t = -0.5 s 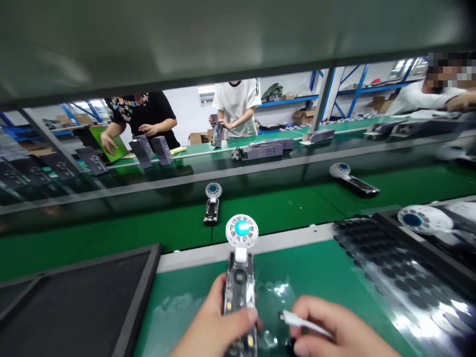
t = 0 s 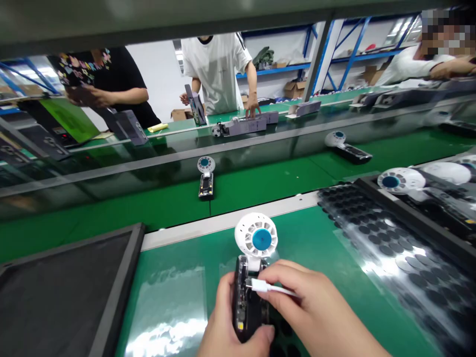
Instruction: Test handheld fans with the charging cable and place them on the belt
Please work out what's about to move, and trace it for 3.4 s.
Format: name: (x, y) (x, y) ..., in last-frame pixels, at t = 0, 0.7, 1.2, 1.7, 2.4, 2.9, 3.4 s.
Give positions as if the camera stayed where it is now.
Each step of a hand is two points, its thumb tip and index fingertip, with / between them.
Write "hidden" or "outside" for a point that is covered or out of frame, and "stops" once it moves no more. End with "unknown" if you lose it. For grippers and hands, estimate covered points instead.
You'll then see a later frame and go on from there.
handheld fan with white head and black body: (252, 276) (252, 277) (251, 276) (238, 277) (237, 280) (240, 283) (235, 272)
white charging cable: (264, 287) (258, 300) (258, 283) (287, 281) (268, 308) hidden hidden
left hand: (267, 324)/(241, 273) (266, 324)/(242, 276) (268, 321)/(243, 276) (237, 284)/(245, 276) (235, 287)/(243, 268) (232, 277)/(239, 272) (219, 262)/(231, 265)
right hand: (268, 292)/(259, 301) (271, 297)/(252, 302) (268, 290)/(253, 275) (273, 284)/(265, 289) (261, 304)/(270, 340) unknown

